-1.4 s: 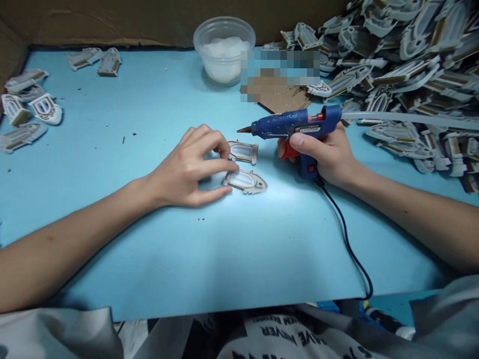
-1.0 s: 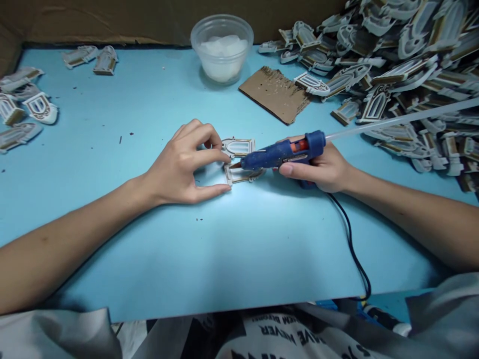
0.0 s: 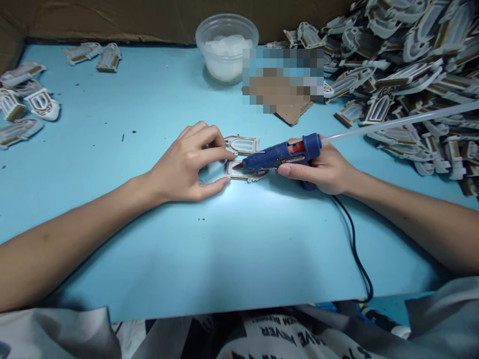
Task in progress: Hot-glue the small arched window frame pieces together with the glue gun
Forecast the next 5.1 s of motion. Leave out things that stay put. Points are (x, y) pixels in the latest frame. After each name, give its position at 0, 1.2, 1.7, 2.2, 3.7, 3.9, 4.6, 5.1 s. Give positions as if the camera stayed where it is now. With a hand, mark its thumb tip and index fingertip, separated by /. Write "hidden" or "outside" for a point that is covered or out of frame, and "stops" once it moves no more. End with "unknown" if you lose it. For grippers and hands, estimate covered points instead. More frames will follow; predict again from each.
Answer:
blue hot glue gun: (290, 154) (303, 130) (308, 129) (300, 138) (310, 116) (298, 130) (278, 131) (278, 136)
white arched window frame: (241, 146) (239, 147) (235, 149) (235, 152) (238, 153) (237, 153) (227, 139) (242, 157)
left hand: (228, 177)/(236, 161) (224, 158)/(230, 143) (227, 157)/(222, 149) (231, 161)/(229, 144) (232, 162)/(230, 146) (232, 161)/(229, 145) (227, 148)/(215, 144) (225, 156)/(220, 156)
right hand: (267, 175)/(291, 172) (278, 142)/(291, 157) (282, 145)/(300, 158) (283, 153)/(287, 163) (287, 129)/(288, 144) (272, 144)/(291, 147) (286, 148)/(293, 127) (232, 185)/(216, 151)

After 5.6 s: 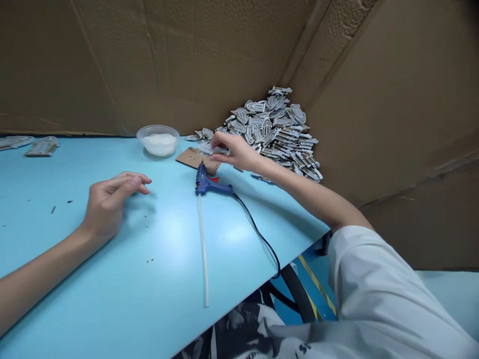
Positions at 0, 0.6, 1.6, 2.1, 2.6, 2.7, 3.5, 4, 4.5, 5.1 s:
white arched window frame: outside outside hidden hidden hidden hidden (165, 213) (167, 226) (169, 223) (161, 230)
white arched window frame: outside outside hidden hidden hidden hidden (176, 199) (162, 198) (178, 188) (180, 206)
small translucent plastic pane: hidden hidden hidden hidden hidden hidden hidden hidden (164, 141) (176, 155)
left hand: (142, 178)/(148, 195) (161, 188)/(157, 201) unknown
right hand: (212, 156)/(214, 149) (229, 145)/(226, 137) outside outside outside (41, 206)/(42, 206) (186, 196)/(173, 199) (167, 229)/(170, 220) (166, 223)/(170, 212) (185, 190)/(179, 179)

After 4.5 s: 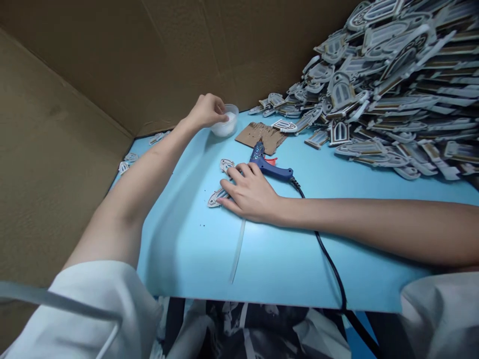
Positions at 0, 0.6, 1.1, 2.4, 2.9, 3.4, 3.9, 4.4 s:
white arched window frame: (218, 198) (210, 204) (210, 204) (204, 204) (216, 206) (213, 207) stops
white arched window frame: (228, 167) (226, 185) stops
small translucent plastic pane: (225, 117) (221, 134) (225, 180) hidden hidden hidden hidden hidden
small translucent plastic pane: hidden hidden hidden hidden (234, 112) (230, 110) (211, 168) (215, 182)
left hand: (234, 118)/(222, 113) (224, 128)/(214, 132) (221, 206)/(219, 186) (216, 216)/(223, 193) (226, 219)/(227, 199) (219, 202)/(224, 195) (207, 172)/(204, 161) (206, 179)/(210, 168)
right hand: (216, 198)/(225, 187) (228, 171)/(224, 160) (226, 177)/(221, 179) (233, 117)/(234, 116) (232, 112)/(233, 111) (214, 102)/(227, 100) (208, 164)/(213, 163) (212, 179)/(217, 175)

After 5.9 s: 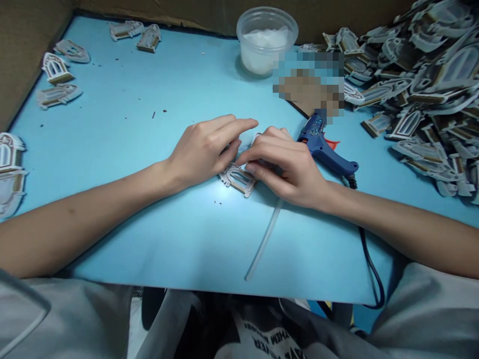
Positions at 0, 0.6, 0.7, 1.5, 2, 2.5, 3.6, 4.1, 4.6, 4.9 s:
white arched window frame: (238, 179) (238, 182) (240, 183) (240, 182) (242, 181) (241, 180) (249, 185) stops
small translucent plastic pane: (241, 170) (240, 180) (241, 181) hidden hidden hidden hidden hidden hidden hidden
left hand: (239, 143)/(256, 126) (237, 142)/(257, 127) (238, 143)/(257, 127) (235, 144)/(257, 130) (235, 145)/(256, 132) (234, 146)/(256, 134) (246, 142)/(262, 123) (247, 144)/(257, 127) (239, 139)/(254, 106) (246, 152)/(258, 140)
right hand: (246, 167)/(236, 170) (242, 170)/(231, 179) (243, 168)/(230, 178) (238, 177)/(233, 183) (239, 172)/(235, 178) (240, 174)/(237, 181) (264, 144)/(256, 142) (266, 154)/(258, 160) (285, 48)/(276, 33) (318, 123)/(323, 110)

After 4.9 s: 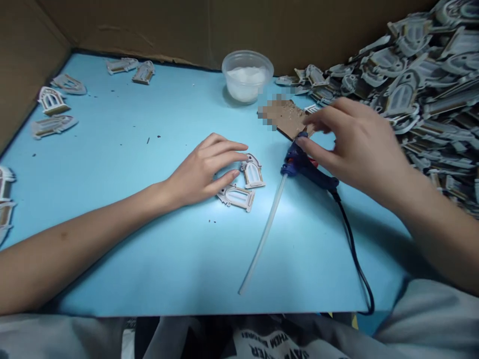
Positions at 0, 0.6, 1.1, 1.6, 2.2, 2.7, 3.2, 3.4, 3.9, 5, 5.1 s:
blue hot glue gun: (301, 160) (330, 139) (304, 179) (298, 176) (296, 177) (297, 174) (303, 174) (304, 179) (306, 182) stops
white arched window frame: (252, 172) (252, 179) stops
left hand: (237, 173)/(248, 161) (239, 178)/(244, 174) (244, 182)/(239, 174) (247, 184)/(240, 175) stops
right hand: (299, 144)/(302, 134) (302, 161)/(307, 161) (285, 192)/(298, 197) (279, 188)/(294, 198) (278, 190)/(294, 194) (280, 187)/(286, 193) (281, 186)/(295, 195) (283, 191)/(299, 200) (287, 199)/(289, 198) stops

